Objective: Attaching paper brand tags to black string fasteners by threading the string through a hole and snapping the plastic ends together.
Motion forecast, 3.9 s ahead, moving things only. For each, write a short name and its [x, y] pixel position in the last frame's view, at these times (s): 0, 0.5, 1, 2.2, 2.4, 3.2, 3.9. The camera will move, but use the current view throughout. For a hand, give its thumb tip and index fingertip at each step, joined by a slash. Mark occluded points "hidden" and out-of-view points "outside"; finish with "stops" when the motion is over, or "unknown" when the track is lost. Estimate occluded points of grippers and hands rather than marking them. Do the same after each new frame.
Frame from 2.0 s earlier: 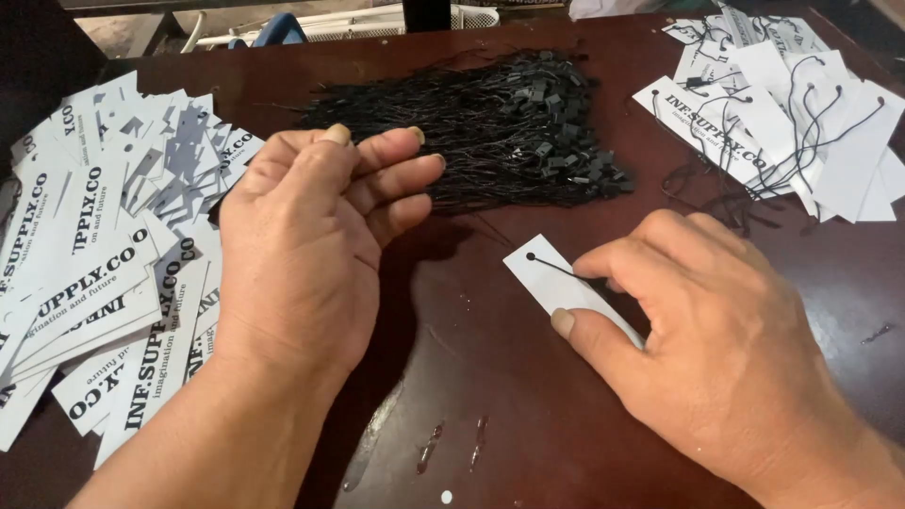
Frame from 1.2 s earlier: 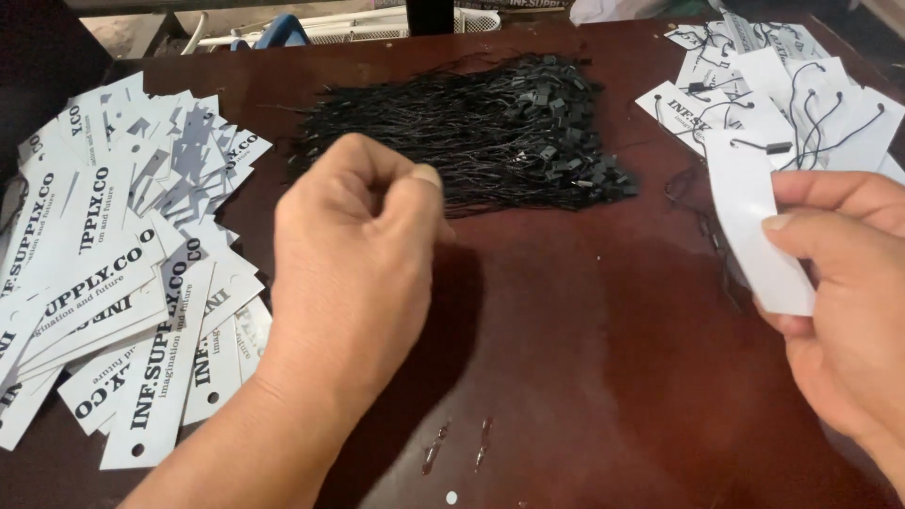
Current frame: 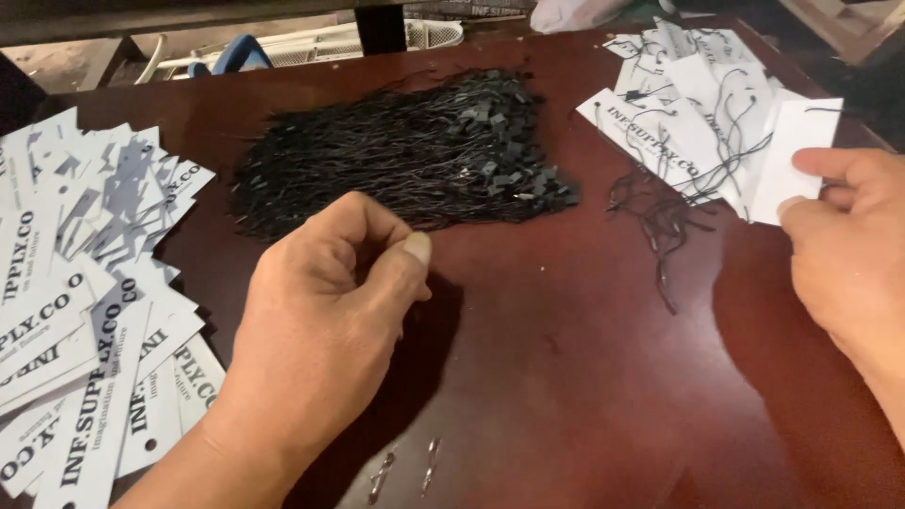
left hand: [415, 245]/[414, 282] [417, 256]/[415, 286] [418, 257]/[411, 291] [437, 263]/[423, 288] stops
right hand: [798, 205]/[800, 159] [807, 201]/[802, 158] [758, 194]/[757, 147] [583, 227]/[565, 197] [571, 227]/[560, 209] [570, 219]/[577, 225] [564, 215]/[586, 230]

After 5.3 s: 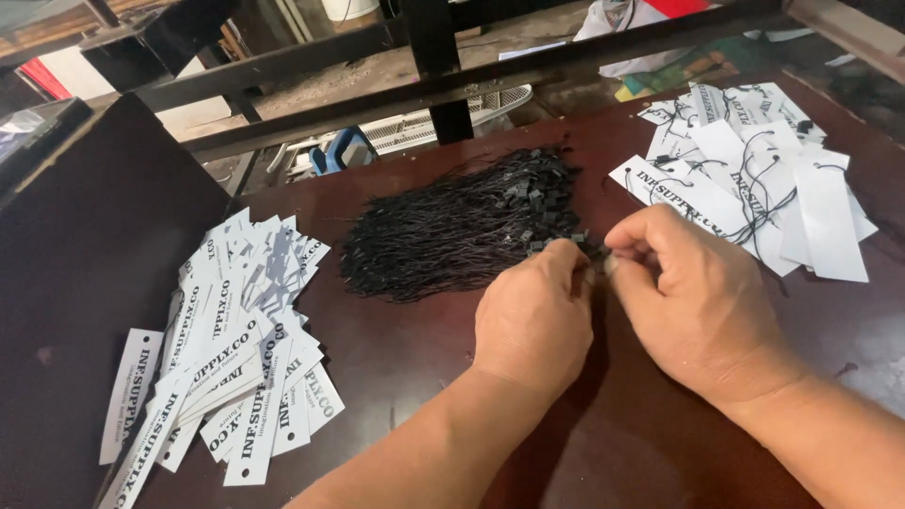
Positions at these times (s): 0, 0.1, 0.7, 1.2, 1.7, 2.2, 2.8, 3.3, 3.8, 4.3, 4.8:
black string fastener: hidden hidden hidden [587, 271] [589, 269] [669, 293] [679, 308] [513, 291] [524, 301] [514, 297] [499, 302]
black string fastener: hidden hidden hidden hidden hidden [578, 302] [543, 303] hidden hidden hidden hidden
left hand: [581, 271]/[572, 290] [573, 266]/[569, 277] [554, 255]/[569, 264] [566, 263]/[578, 266] [577, 272]/[590, 265] [546, 251]/[560, 251] [495, 271]/[498, 265] [512, 295]/[511, 293] [514, 287]/[516, 251] [430, 249]/[435, 238] [257, 279]/[213, 294]
right hand: [626, 260]/[621, 244] [644, 248]/[628, 237] [676, 291]/[644, 296] [599, 288]/[608, 295] [598, 285]/[595, 271] [684, 268]/[681, 300] [679, 262]/[671, 288] [531, 297]/[502, 278] [527, 310]/[527, 303] [535, 309]/[542, 320] [515, 321]/[520, 336]

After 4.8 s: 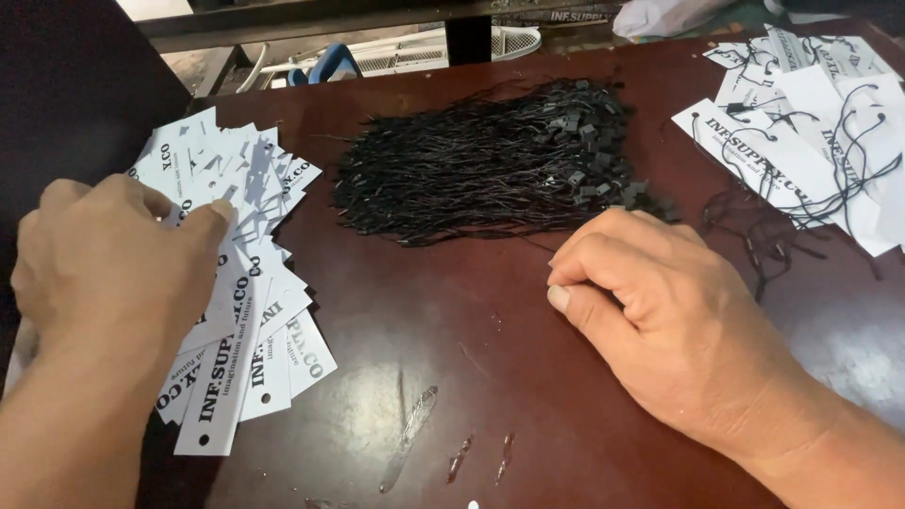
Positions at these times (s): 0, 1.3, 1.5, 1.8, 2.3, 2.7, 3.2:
white paper brand tag: hidden [417, 179] [543, 223] [566, 298] [567, 306] [547, 348] [583, 338]
black string fastener: [546, 254] [553, 255] [567, 261] [598, 232] [609, 213] [582, 249] [554, 254]
left hand: [220, 200]/[161, 215] [442, 188]/[410, 167] [539, 229]/[526, 248] [578, 235]/[603, 247] [598, 256]/[614, 238] [563, 252]/[563, 275] [533, 233]/[526, 263]
right hand: [566, 281]/[569, 300] [583, 267]/[584, 281] [590, 258]/[588, 261] [605, 238]/[607, 254] [621, 246]/[614, 256] [583, 263]/[592, 277] [590, 284]/[589, 280]

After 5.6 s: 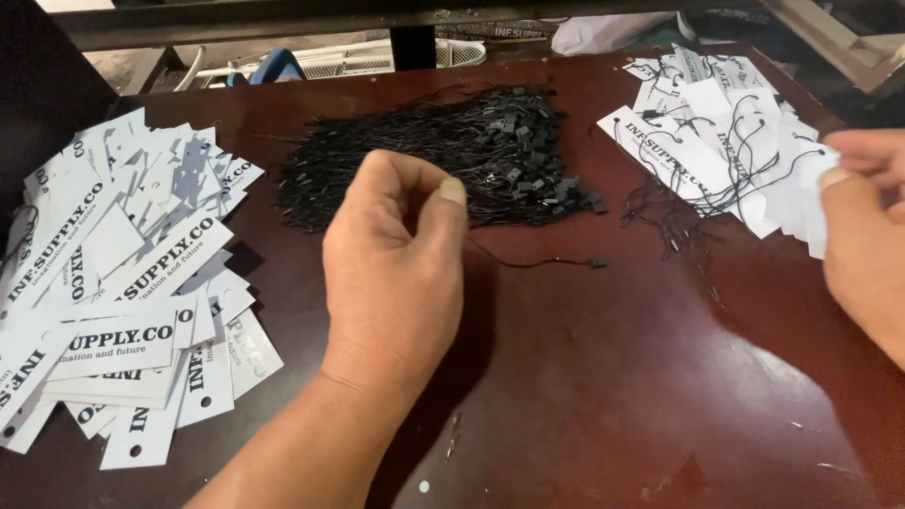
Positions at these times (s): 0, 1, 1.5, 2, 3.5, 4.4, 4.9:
black string fastener: [516, 263] [544, 272] [556, 272] [588, 283] [567, 252] [512, 241] [537, 263]
left hand: [448, 194]/[448, 212] [525, 273]/[511, 273] [521, 274]/[508, 274] [571, 315]/[584, 229] [520, 253]/[521, 256] [511, 263]/[520, 246] [522, 242]/[530, 191]
right hand: [812, 179]/[809, 150] [571, 283]/[562, 257] [598, 275]/[605, 280] [606, 281]/[628, 288] [618, 255]/[623, 277] [534, 254]/[520, 224] [526, 277]/[529, 265]

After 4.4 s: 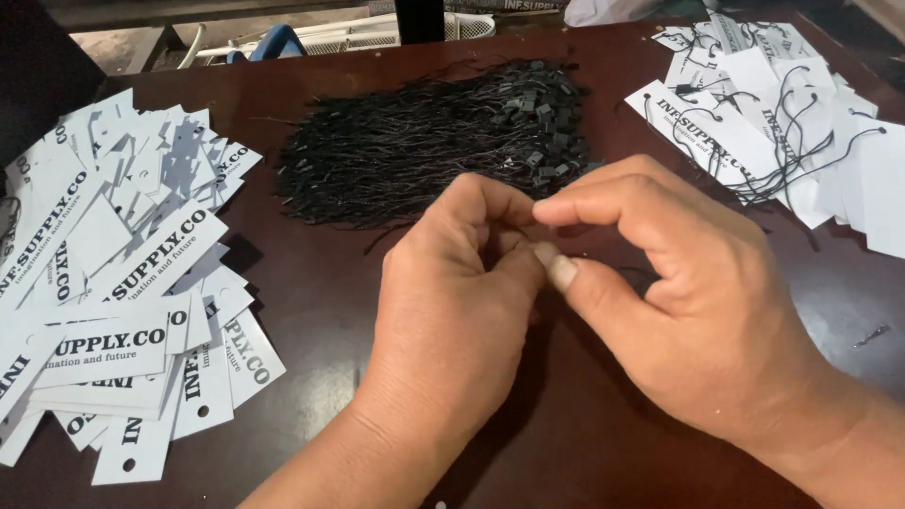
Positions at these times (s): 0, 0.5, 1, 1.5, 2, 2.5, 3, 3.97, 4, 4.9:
white paper brand tag: [167, 252] [167, 252] [167, 252] [187, 233] [207, 216] [419, 245] [443, 235] [510, 306] [507, 312] [569, 220]
black string fastener: [537, 238] [564, 261] [561, 259] [560, 243] [558, 240] [548, 263] [527, 268] [555, 237] [554, 239] [591, 205]
left hand: [535, 261]/[545, 242] [549, 239]/[557, 179] [550, 238]/[562, 197] [331, 193]/[286, 159] [253, 220]/[200, 185] [451, 160]/[390, 159] [429, 190]/[367, 223] [461, 310]/[507, 255] [477, 310]/[512, 257] [558, 244]/[616, 212]
right hand: [563, 253]/[548, 219] [551, 276]/[555, 263] [559, 272]/[561, 269] [575, 246]/[576, 257] [577, 247]/[578, 258] [559, 261]/[563, 269] [530, 270]/[537, 280] [570, 234]/[569, 248] [570, 235]/[568, 248] [610, 206]/[606, 217]

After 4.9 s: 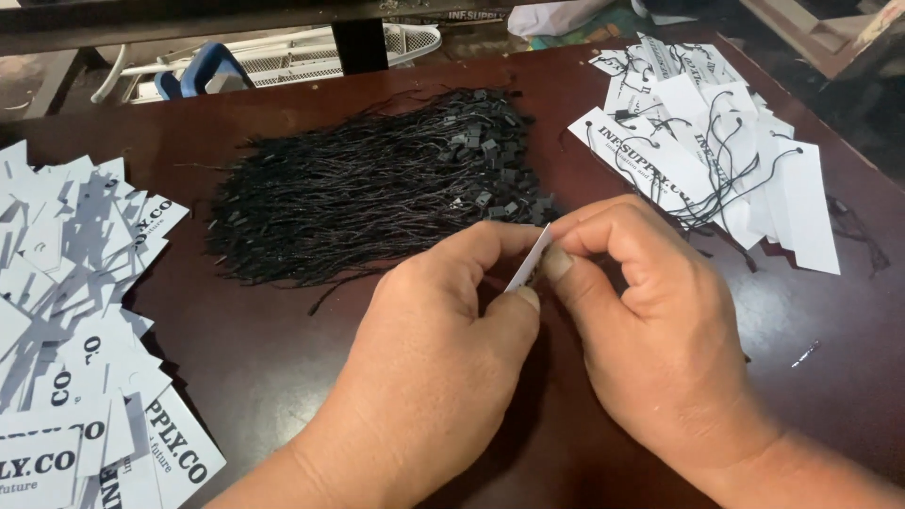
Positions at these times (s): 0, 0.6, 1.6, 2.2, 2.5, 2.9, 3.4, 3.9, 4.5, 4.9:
white paper brand tag: [523, 274] [515, 327] [568, 271] [459, 334] [466, 345] [478, 317] [467, 326] [491, 344] [693, 162] [705, 138]
black string fastener: [544, 254] [551, 242] [499, 184] [401, 219] [425, 213] [395, 219] [421, 318] [456, 324] [616, 180] [657, 151]
left hand: [513, 305]/[569, 262] [540, 235]/[546, 255] [369, 186]/[395, 191] [333, 129]/[313, 149] [391, 115]/[388, 140] [376, 161]/[363, 188] [349, 172]/[332, 192] [426, 214]/[406, 259] [530, 316]/[513, 341] [664, 453]/[672, 377]
right hand: [563, 254]/[559, 266] [551, 245]/[560, 267] [593, 238]/[601, 262] [530, 276]/[543, 271] [476, 356]/[509, 318] [472, 358]/[517, 327] [503, 371]/[530, 350] [526, 381]/[550, 383] [708, 201]/[706, 208] [737, 176]/[759, 159]

